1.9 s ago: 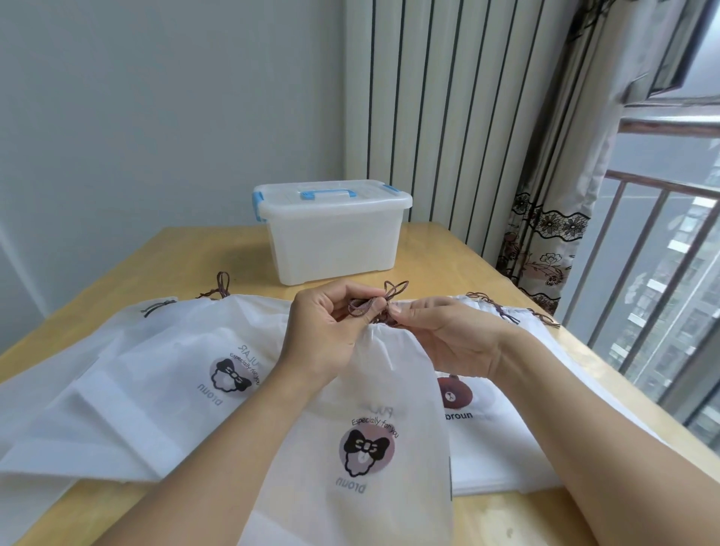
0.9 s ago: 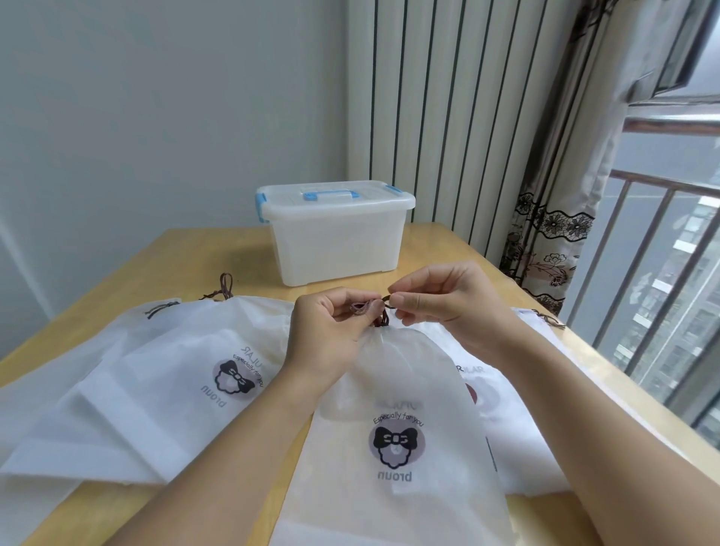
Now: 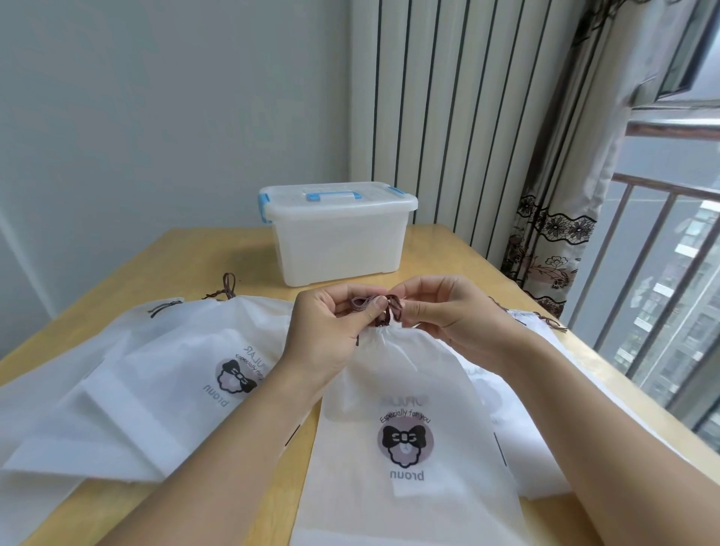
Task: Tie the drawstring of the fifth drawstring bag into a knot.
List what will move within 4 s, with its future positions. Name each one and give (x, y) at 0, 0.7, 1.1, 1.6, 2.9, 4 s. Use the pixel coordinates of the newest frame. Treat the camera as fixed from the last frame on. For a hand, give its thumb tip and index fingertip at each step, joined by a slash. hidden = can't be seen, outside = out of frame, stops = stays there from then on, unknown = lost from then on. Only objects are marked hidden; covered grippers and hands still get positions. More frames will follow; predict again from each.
white drawstring bag with bear print: (402, 436) (423, 443) (406, 436) (400, 433) (378, 444) (403, 428)
right hand: (392, 310)/(387, 305) (391, 306)/(390, 302) (385, 319)/(374, 305) (385, 322)/(383, 311) (391, 317)/(395, 323) (402, 305)/(388, 299)

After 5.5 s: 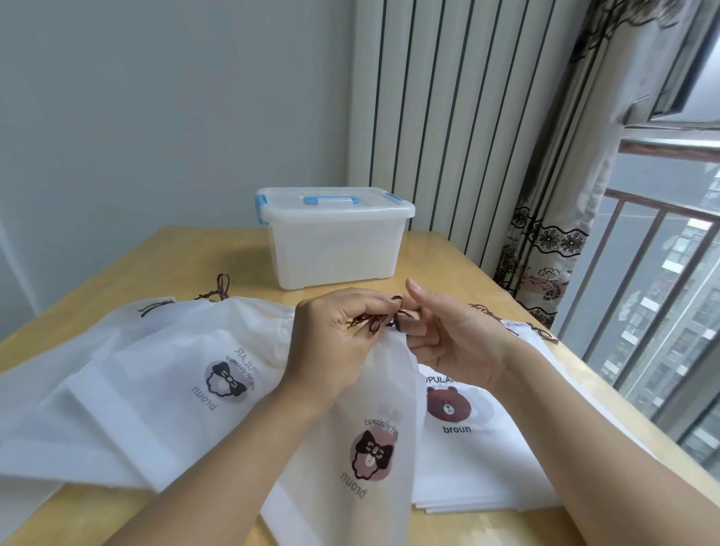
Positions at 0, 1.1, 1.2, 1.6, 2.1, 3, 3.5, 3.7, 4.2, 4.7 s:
white drawstring bag with bear print: (363, 444) (380, 424) (388, 422) (384, 422) (384, 419) (368, 426) (375, 428) (380, 430) (366, 431) (381, 432)
left hand: (383, 315)/(394, 304) (377, 300)/(377, 293) (375, 298)/(380, 290) (373, 303)/(383, 294) (383, 310)/(392, 293) (374, 306)/(388, 299) (376, 307)/(372, 291) (391, 309)/(384, 296) (360, 306)/(370, 299) (374, 312)/(392, 298)
right hand: (400, 289)/(389, 308) (392, 307)/(392, 318) (391, 304)/(386, 316) (388, 300)/(388, 320) (386, 305)/(383, 320) (389, 305)/(394, 318) (385, 304)/(389, 322) (377, 308)/(387, 331) (393, 306)/(401, 328) (381, 302)/(389, 326)

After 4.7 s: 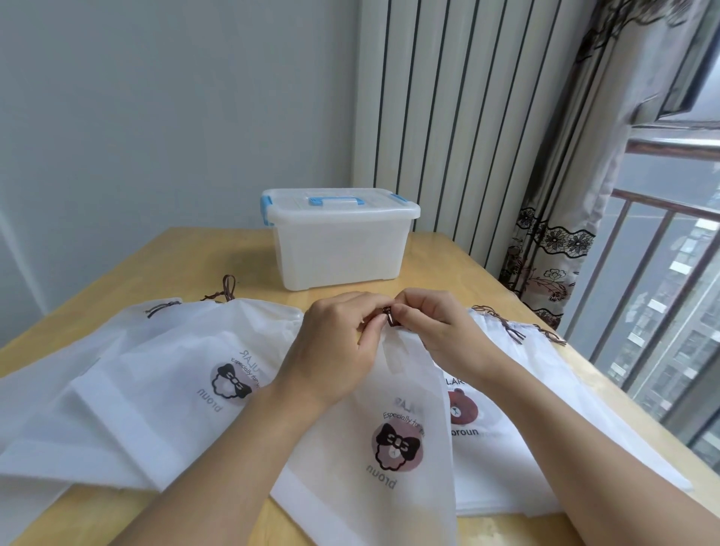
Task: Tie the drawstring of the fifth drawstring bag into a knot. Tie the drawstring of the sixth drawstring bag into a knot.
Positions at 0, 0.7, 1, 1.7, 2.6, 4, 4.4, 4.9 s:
white drawstring bag with bear print: (388, 435) (387, 436) (389, 424) (379, 440) (386, 425) (309, 409) stops
white drawstring bag with brown bear print: (469, 413) (469, 413) (469, 413) (469, 413) (469, 413) (469, 413) (501, 362) (480, 405)
left hand: (380, 314)/(399, 299) (378, 306)/(389, 309) (380, 304)/(389, 312) (380, 325)/(384, 330) (363, 291)/(368, 297) (279, 335)/(294, 268) (415, 361)/(388, 322) (340, 260)/(386, 308)
right hand: (388, 303)/(395, 327) (392, 309)/(394, 325) (397, 299)/(397, 310) (383, 321)/(370, 307) (401, 294)/(388, 299) (423, 331)/(426, 305) (485, 266)/(479, 269) (450, 294)/(446, 292)

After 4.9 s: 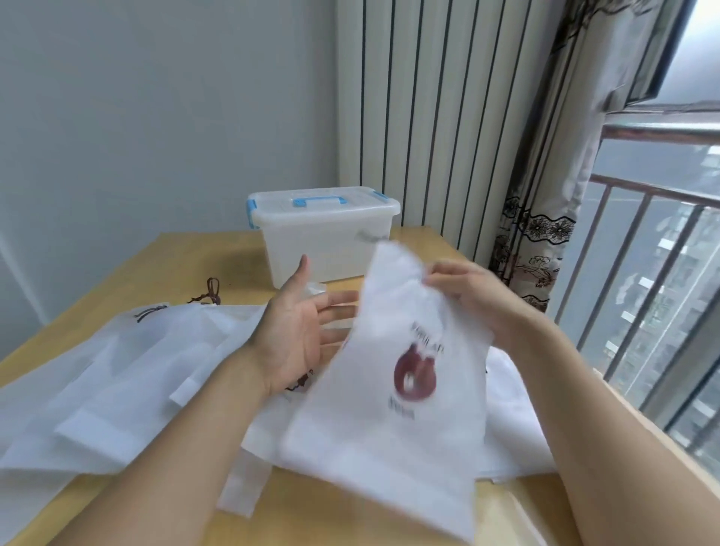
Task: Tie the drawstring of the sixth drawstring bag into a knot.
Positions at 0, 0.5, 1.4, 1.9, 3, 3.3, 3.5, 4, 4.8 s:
white drawstring bag with brown bear print: (407, 377) (355, 420) (367, 376) (356, 366) (360, 395) (363, 397) (360, 396) (357, 386) (361, 381)
left hand: (315, 259)/(364, 302) (338, 304)/(316, 279) (261, 261)/(270, 262) (239, 228)/(254, 230) (373, 300)/(387, 309) (364, 296)/(383, 308) (361, 292)/(381, 300) (348, 288)/(367, 286) (335, 262)/(360, 267)
right hand: (423, 286)/(419, 285) (396, 302)/(420, 324) (461, 248)/(474, 275) (465, 238)/(481, 268) (365, 301)/(359, 274) (367, 302)/(371, 306) (380, 277)/(381, 283) (374, 298)/(379, 303) (400, 259)/(378, 252)

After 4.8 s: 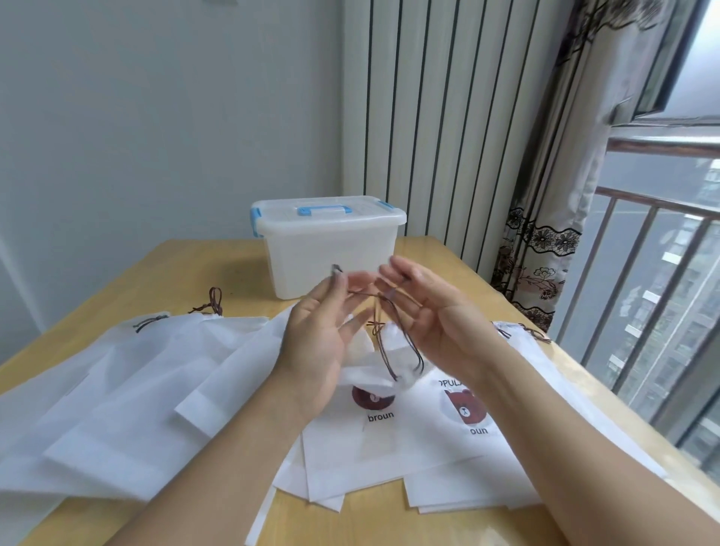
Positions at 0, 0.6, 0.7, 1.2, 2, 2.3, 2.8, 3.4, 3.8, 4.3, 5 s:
white drawstring bag with brown bear print: (380, 408) (377, 402) (378, 405) (374, 434) (382, 474) (385, 460) (391, 465) (408, 445) (409, 429) (403, 422) (391, 420)
left hand: (343, 274)/(369, 278) (368, 353)/(344, 339) (360, 340)/(337, 340) (362, 286)/(356, 329) (382, 323)/(394, 354) (378, 313)/(392, 335) (383, 319)/(398, 337) (356, 304)/(384, 322) (354, 300)/(377, 326) (352, 304)/(368, 308) (355, 305)/(360, 305)
right hand: (409, 270)/(387, 263) (393, 358)/(399, 339) (397, 338)/(418, 337) (395, 324)/(420, 341) (390, 318)/(390, 326) (393, 297)/(392, 308) (384, 301)/(374, 302) (385, 302)/(382, 305) (369, 318)/(373, 324) (374, 325)/(369, 317) (375, 311)/(386, 339)

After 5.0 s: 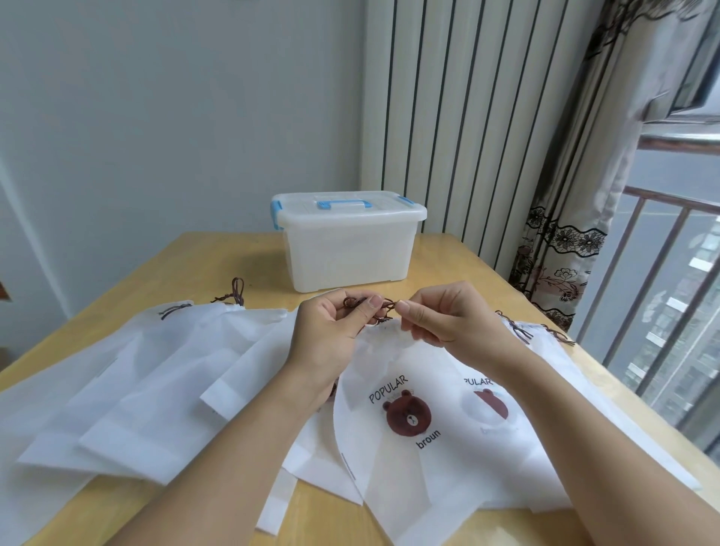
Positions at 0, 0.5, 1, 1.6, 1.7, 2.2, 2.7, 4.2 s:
white drawstring bag with brown bear print: (412, 415) (407, 402) (396, 430) (376, 418) (377, 419) (379, 446) (385, 440) (386, 430)
left hand: (377, 299)/(382, 300) (382, 299)/(383, 289) (389, 306)/(391, 299) (394, 314)/(398, 303) (397, 320)/(400, 308) (396, 316)/(396, 298) (395, 312)/(400, 307) (391, 308)/(396, 301)
right hand: (398, 305)/(408, 334) (392, 311)/(386, 312) (397, 318)/(392, 319) (390, 322)/(391, 306) (392, 328)/(390, 327) (406, 319)/(406, 327) (409, 329)/(405, 324) (389, 323)/(398, 330)

